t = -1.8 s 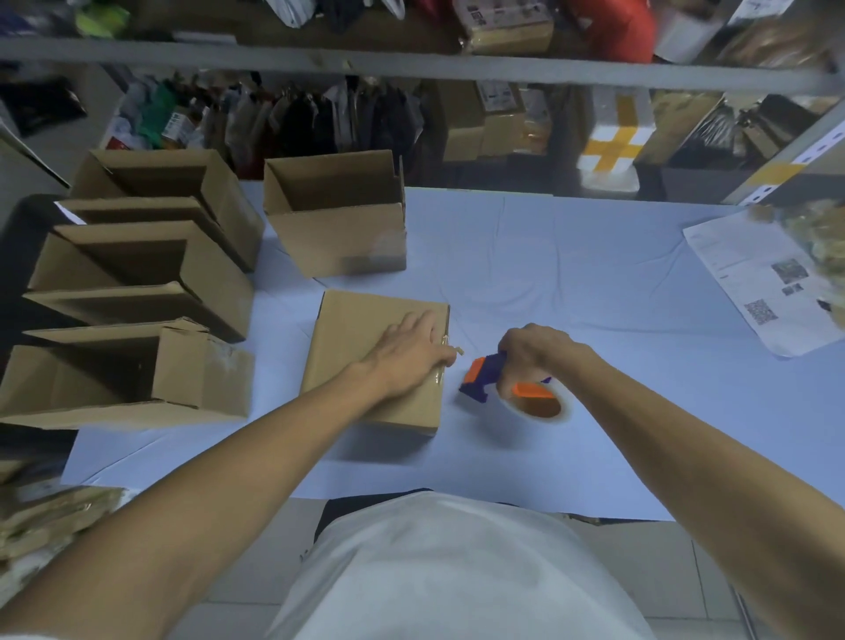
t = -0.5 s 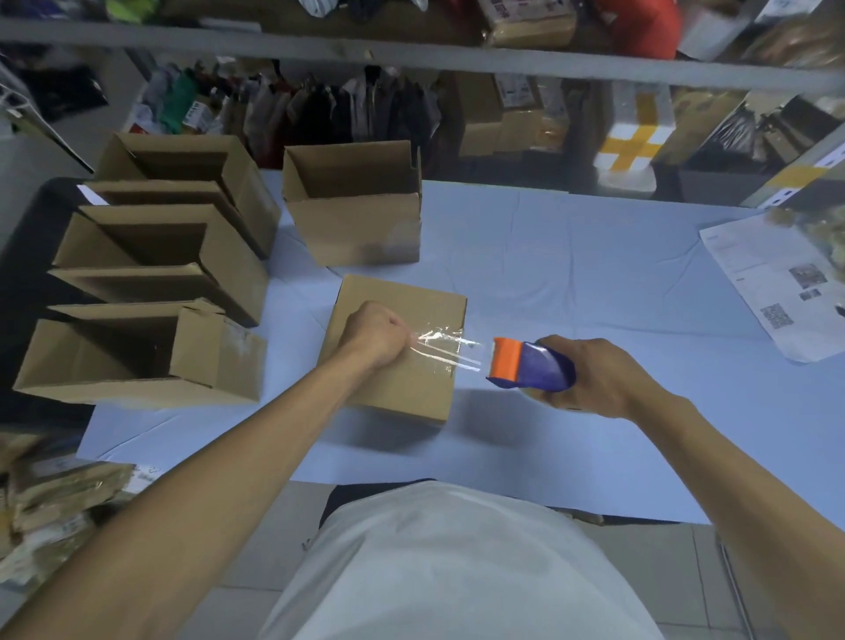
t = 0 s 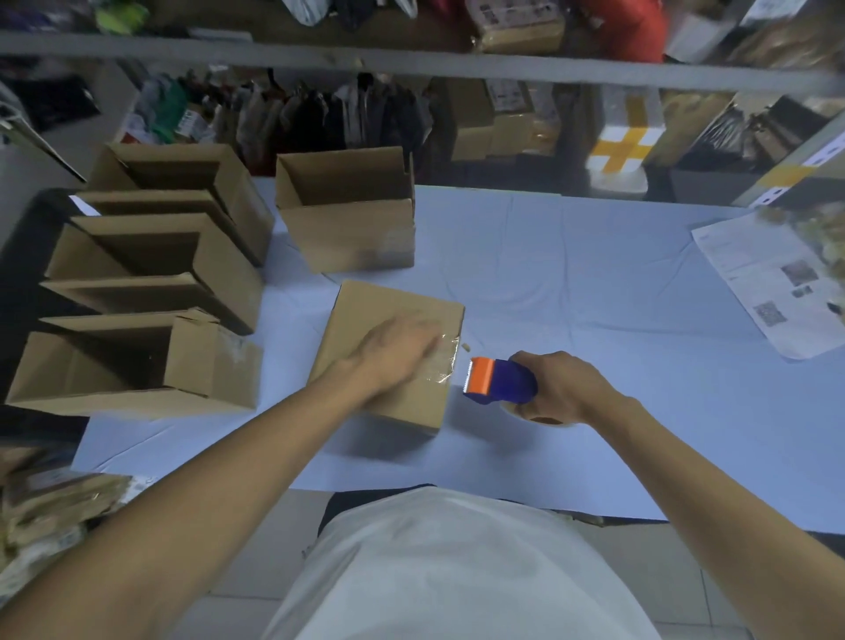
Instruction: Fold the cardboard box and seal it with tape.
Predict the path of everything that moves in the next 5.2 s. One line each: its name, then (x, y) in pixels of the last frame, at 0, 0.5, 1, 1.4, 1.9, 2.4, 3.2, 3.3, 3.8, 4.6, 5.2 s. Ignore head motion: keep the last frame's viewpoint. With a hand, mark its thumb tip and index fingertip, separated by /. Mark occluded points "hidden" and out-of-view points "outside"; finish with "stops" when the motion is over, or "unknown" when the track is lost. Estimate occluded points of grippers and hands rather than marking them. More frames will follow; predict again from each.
closed brown cardboard box: (388, 354) (388, 352) (389, 353) (389, 351) (383, 330) (399, 340) (389, 329) (390, 328) (402, 344) (402, 376) (388, 318)
orange and blue tape dispenser: (510, 384) (523, 378) (525, 387) (521, 366) (499, 394) stops
left hand: (417, 357)/(422, 351) (432, 373)/(455, 394) (432, 369)/(445, 368) (457, 396)/(439, 349) (393, 396)/(414, 356) (398, 310)/(401, 306) (365, 292)/(369, 297) (368, 291)/(368, 297) (406, 318)/(400, 319) (382, 360)/(355, 300) (331, 276)/(308, 259)
right hand: (510, 408)/(510, 375) (523, 394)/(529, 372) (512, 391)/(523, 364) (518, 375)/(527, 335) (453, 377)/(426, 333) (417, 316)/(411, 301) (400, 295)/(398, 293) (398, 295)/(399, 291) (423, 325)/(424, 311) (427, 358)/(450, 342) (424, 258)/(449, 272)

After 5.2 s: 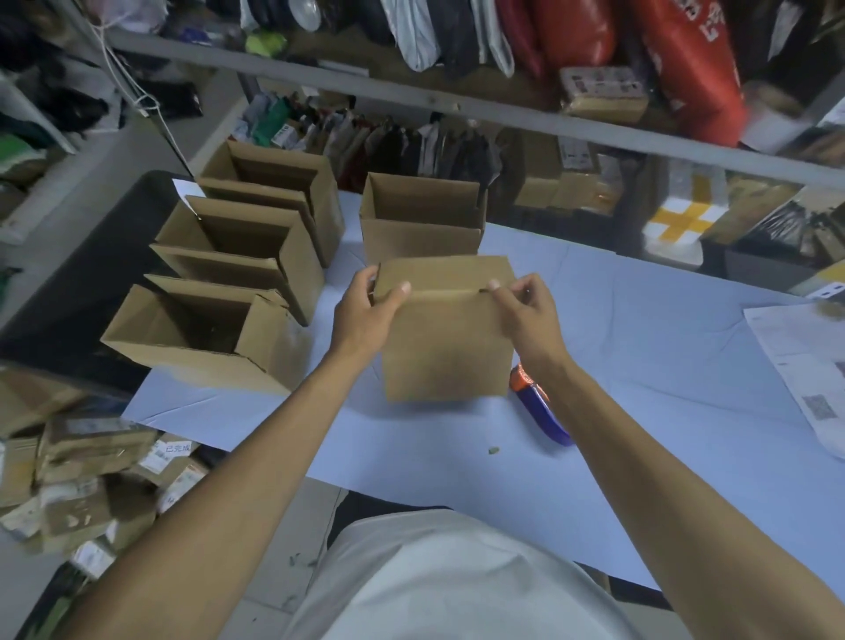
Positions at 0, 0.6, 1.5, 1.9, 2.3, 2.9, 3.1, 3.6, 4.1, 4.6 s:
closed brown cardboard box: (445, 331) (453, 338) (438, 389) (420, 388) (418, 407) (451, 431) (458, 436) (459, 440) (465, 437) (471, 438)
orange and blue tape dispenser: (544, 406) (544, 406) (544, 406) (544, 406) (544, 406) (544, 406) (544, 406) (544, 406) (577, 387) (596, 343)
left hand: (404, 283)/(382, 265) (403, 298)/(396, 301) (421, 387)/(408, 321) (395, 356)/(385, 311) (397, 398)/(407, 324) (432, 404)/(419, 351) (434, 370)/(428, 355) (448, 365)/(443, 369) (466, 364)/(462, 367) (490, 391)/(473, 362)
right hand: (491, 282)/(510, 299) (494, 317)/(491, 307) (453, 432)/(470, 340) (492, 385)/(514, 352) (446, 448)/(473, 350) (482, 385)/(483, 356) (464, 376)/(466, 356) (466, 367)/(471, 373) (544, 404)/(562, 401) (549, 360)/(579, 340)

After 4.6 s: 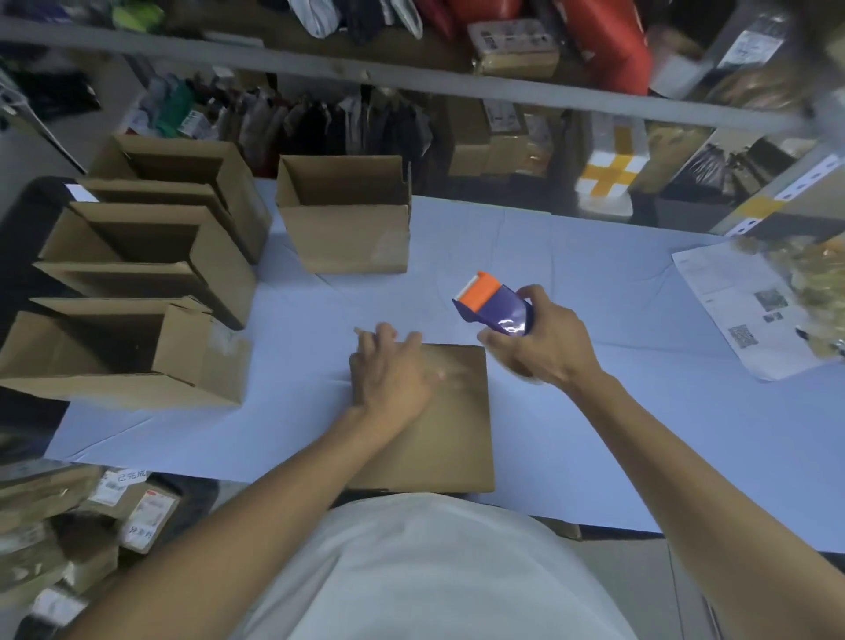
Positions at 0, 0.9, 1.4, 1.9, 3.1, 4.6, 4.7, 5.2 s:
closed brown cardboard box: (425, 418) (385, 352) stops
orange and blue tape dispenser: (502, 314) (499, 352) (493, 335) (524, 320) (527, 313) (520, 333) (510, 338) (524, 376)
left hand: (435, 369)/(416, 343) (439, 327)/(443, 334) (438, 334)/(446, 327) (407, 327)/(415, 328) (461, 327)/(466, 333) (457, 349)/(464, 350) (444, 351)/(444, 356) (417, 371)/(385, 360)
right hand: (487, 330)/(516, 306) (497, 374)/(500, 337) (480, 368)/(484, 325) (525, 364)/(522, 329) (502, 364)/(507, 323) (495, 382)/(502, 342) (489, 388)/(493, 346) (519, 414)/(518, 380)

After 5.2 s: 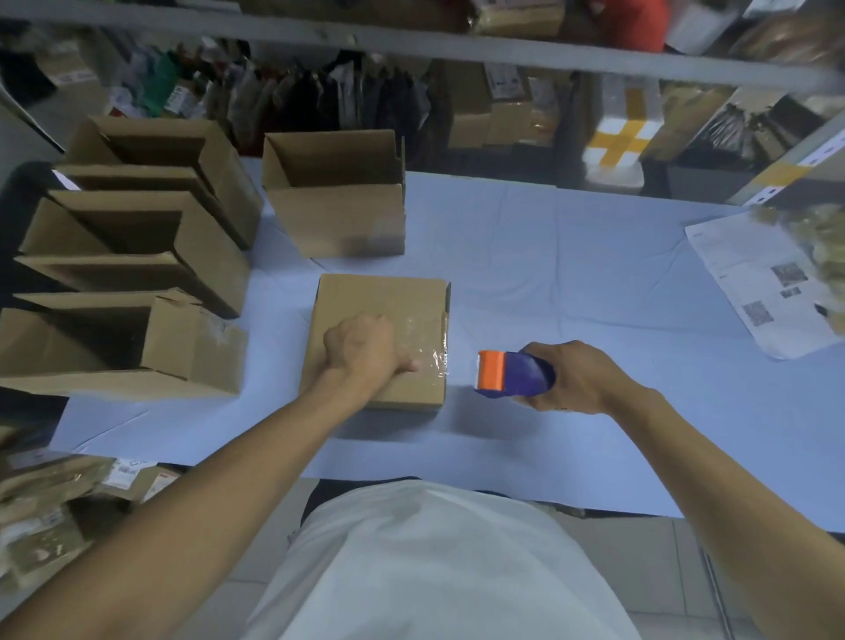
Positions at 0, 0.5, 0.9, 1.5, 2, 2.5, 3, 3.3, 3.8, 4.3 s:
closed brown cardboard box: (378, 340) (376, 340) (375, 342) (370, 339) (358, 338) (388, 351) (385, 352) (388, 349) (375, 318) (385, 376)
orange and blue tape dispenser: (519, 375) (529, 372) (494, 333) (513, 350) stops
left hand: (414, 360)/(380, 350) (437, 375)/(453, 374) (446, 381)/(437, 353) (385, 361)/(364, 324) (420, 394)/(401, 342) (365, 350)/(365, 326) (369, 302)/(373, 304) (362, 295)/(364, 305) (337, 282)/(338, 307) (350, 372)/(332, 336)
right hand: (520, 402)/(520, 367) (504, 379)/(536, 366) (483, 340)/(492, 340) (436, 347)/(425, 353) (429, 352)/(418, 304) (411, 327)/(433, 320) (387, 297)/(382, 301) (373, 294)/(376, 301) (371, 293)/(410, 279) (414, 381)/(447, 331)

